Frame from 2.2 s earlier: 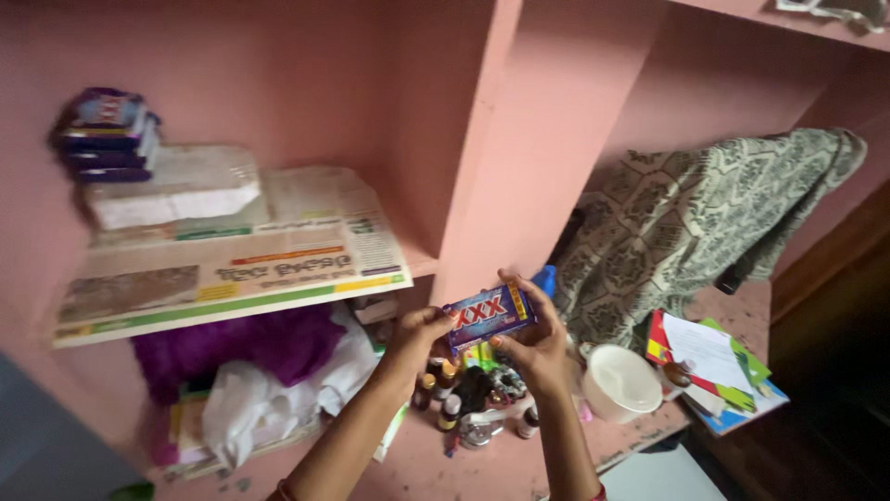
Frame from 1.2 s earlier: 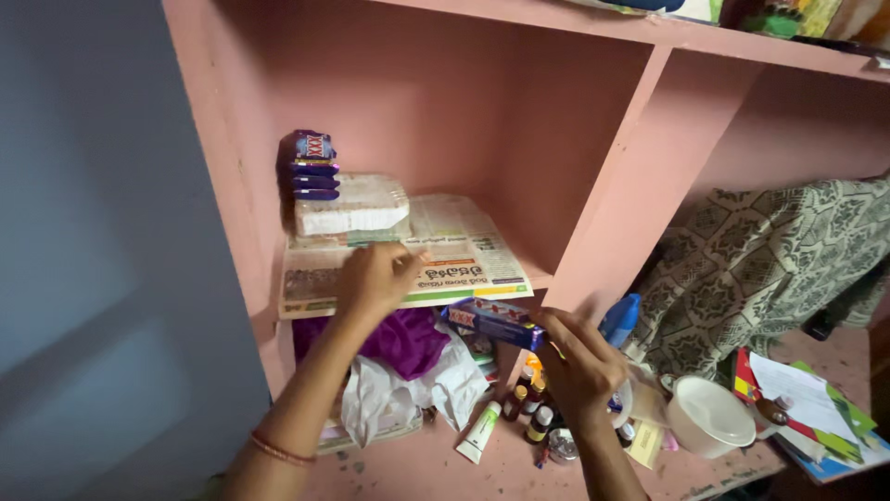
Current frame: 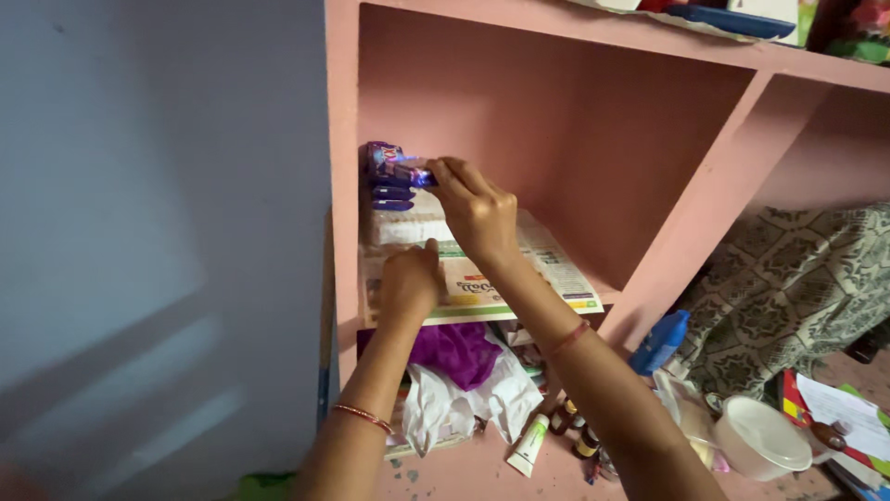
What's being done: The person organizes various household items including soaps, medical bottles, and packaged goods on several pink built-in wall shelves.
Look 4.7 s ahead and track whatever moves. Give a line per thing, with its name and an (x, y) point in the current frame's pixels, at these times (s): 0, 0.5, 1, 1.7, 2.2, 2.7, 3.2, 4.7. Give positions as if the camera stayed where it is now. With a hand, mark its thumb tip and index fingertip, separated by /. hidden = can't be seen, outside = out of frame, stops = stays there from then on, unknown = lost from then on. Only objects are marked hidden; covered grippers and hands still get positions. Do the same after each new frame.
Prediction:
purple XXX soap bar: (407, 171) (388, 155) (385, 151) (387, 158) stops
purple XXX soap bar: (648, 405) (648, 405) (648, 405) (648, 405) (648, 405) (648, 405) (648, 405) (673, 363)
left hand: (440, 261)/(429, 256) (428, 267)/(429, 257) (430, 271)/(434, 257) (434, 268)/(432, 266) (447, 269)/(445, 270) (621, 371)/(620, 366) (662, 387)/(660, 387) (645, 391)/(644, 388)
right hand: (430, 181)/(433, 160) (410, 160)/(404, 146) (415, 180)/(389, 155) (424, 189)/(414, 162) (554, 377)/(549, 363) (640, 446)/(636, 430) (703, 426)/(698, 415) (657, 383)/(691, 332)

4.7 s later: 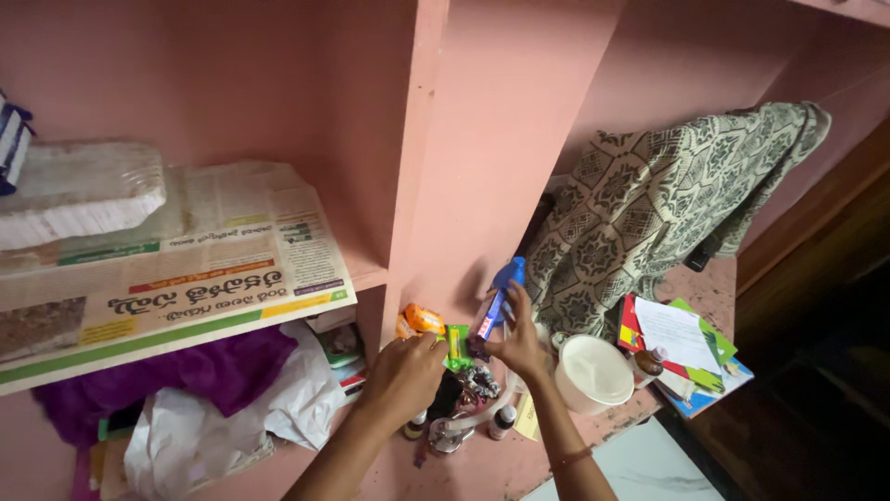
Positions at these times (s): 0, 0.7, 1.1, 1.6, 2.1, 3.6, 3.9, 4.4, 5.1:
purple XXX soap bar: (488, 319) (403, 356) (259, 332) (162, 305) outside outside stops
left hand: (435, 367)/(436, 364) (340, 359)/(346, 325) (178, 345)/(173, 312) (69, 323)/(38, 271) (94, 282)/(93, 287) (84, 287)/(90, 289) (89, 279)/(88, 285) (31, 290)/(33, 299) (347, 412)/(331, 425)
right hand: (475, 342)/(509, 280) (393, 363)/(412, 283) (288, 378)/(271, 342) (160, 356)/(98, 331) outside outside outside (375, 379)/(379, 359) (515, 460)/(516, 443)

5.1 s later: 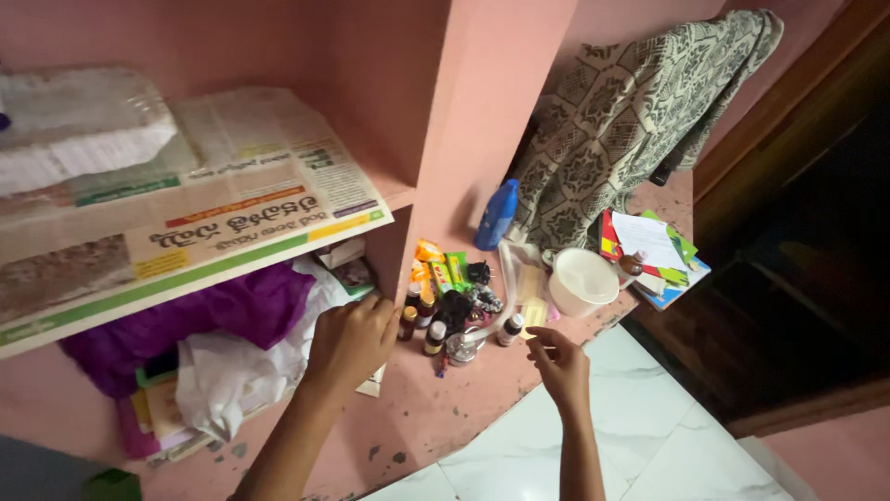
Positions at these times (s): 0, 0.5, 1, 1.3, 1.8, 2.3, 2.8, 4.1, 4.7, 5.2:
orange Santoor soap bar: (430, 252) (430, 252) (430, 252) (430, 252) (436, 250) (446, 242) (457, 233) (343, 255) (83, 64) (27, 71)
left hand: (394, 311)/(381, 325) (440, 296)/(429, 300) (467, 171)/(441, 136) (424, 144)/(408, 111) (418, 148)/(410, 123) (424, 148)/(412, 128) (428, 150)/(416, 129) (148, 201)/(126, 213) (156, 201)/(154, 211) (150, 214)/(156, 223)
right hand: (533, 342)/(531, 330) (519, 344)/(516, 333) (509, 328)/(502, 315) (489, 303)/(485, 296) (435, 266)/(438, 246) (418, 261)/(418, 247) (438, 247)/(446, 229) (385, 243)/(346, 246) (93, 111)/(109, 42) (16, 71)/(42, 23)

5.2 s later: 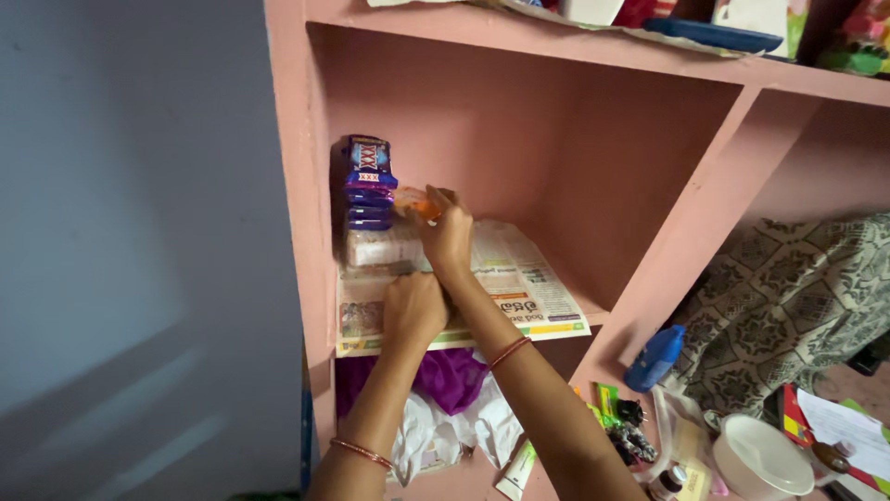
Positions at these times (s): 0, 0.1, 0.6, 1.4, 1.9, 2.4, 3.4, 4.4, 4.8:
orange Santoor soap bar: (420, 207) (410, 208) (411, 212) (406, 209) (403, 201) (402, 201) (398, 207) stops
left hand: (434, 293)/(433, 299) (432, 296)/(430, 300) (434, 301)/(432, 301) (433, 300)/(430, 302) (434, 301)/(431, 300) (432, 300)/(430, 302) (429, 293)/(428, 297) (593, 430)/(581, 430) (566, 423)/(556, 424)
right hand: (414, 206)/(431, 185) (415, 209)/(426, 192) (432, 223)/(433, 200) (431, 221)/(428, 198) (423, 224)/(420, 200) (425, 224)/(420, 199) (489, 238)/(494, 216) (603, 405)/(608, 394) (553, 386)/(569, 372)

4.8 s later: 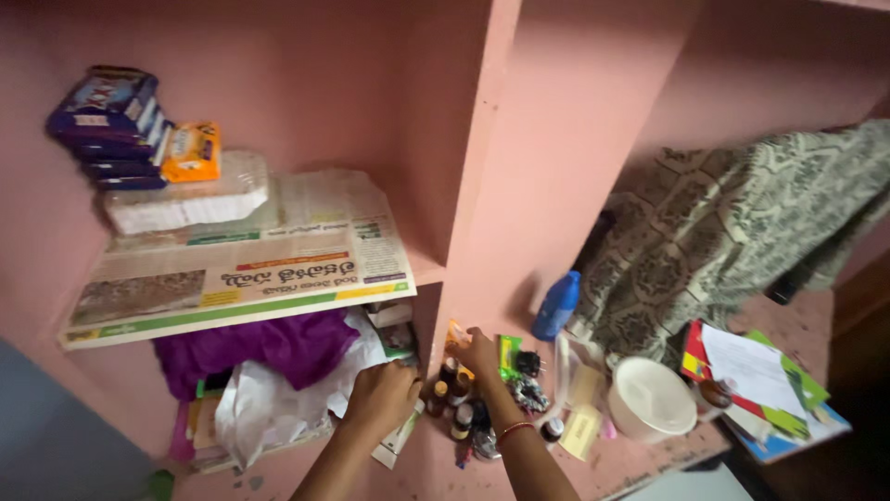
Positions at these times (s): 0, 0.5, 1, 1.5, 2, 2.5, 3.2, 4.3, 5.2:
orange Santoor soap bar: (458, 337) (462, 334) (532, 294) (312, 243) (198, 143) (198, 128) (184, 132) (191, 125) (176, 129)
left hand: (417, 386)/(409, 387) (409, 383)/(400, 387) (370, 298)/(365, 314) (257, 253)/(243, 261) (258, 249)/(258, 256) (255, 252)/(263, 261) (251, 258)/(253, 265) (250, 261)/(250, 268) (330, 306)/(320, 320)
right hand: (446, 342)/(467, 326) (459, 341)/(485, 322) (547, 316)/(559, 316) (318, 273)/(353, 264) (174, 145)/(219, 148) (183, 137)/(219, 140) (177, 156)/(187, 132) (203, 158)/(189, 131) (443, 313)/(443, 311)

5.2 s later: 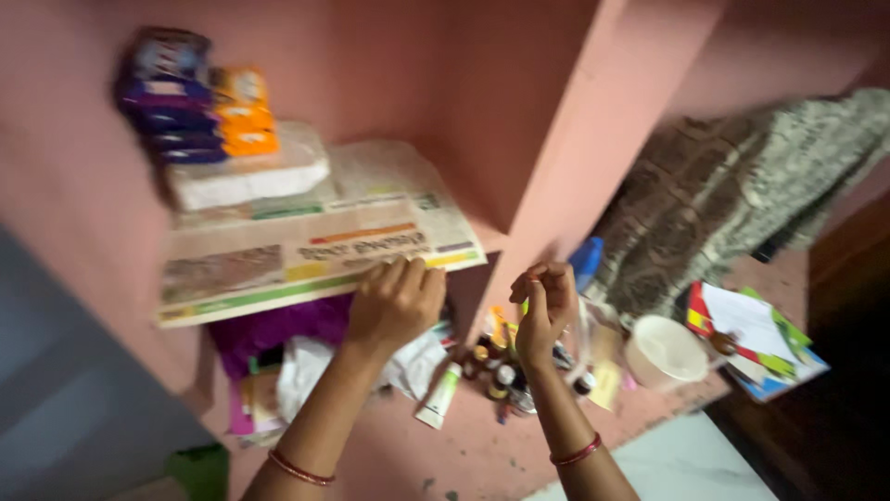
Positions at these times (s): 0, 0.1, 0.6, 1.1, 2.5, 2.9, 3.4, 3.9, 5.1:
orange Santoor soap bar: hidden hidden hidden hidden hidden hidden (573, 269) (490, 274) (350, 218)
orange Santoor soap bar: hidden hidden hidden hidden hidden hidden (592, 292) (547, 297) (362, 159)
left hand: (432, 274)/(424, 288) (470, 302)/(464, 307) (535, 284)/(530, 280) (521, 274)/(515, 274) (524, 277)/(517, 275) (524, 280)/(516, 276) (563, 311)/(587, 254) (484, 276)/(501, 260) (355, 241)/(325, 199)
right hand: (530, 277)/(530, 275) (561, 288)/(560, 286) (531, 318)/(532, 310) (498, 346)/(481, 310) (489, 288)/(490, 281) (503, 307)/(500, 283) (592, 291)/(580, 255) (557, 301)/(533, 234) (350, 190)/(376, 117)

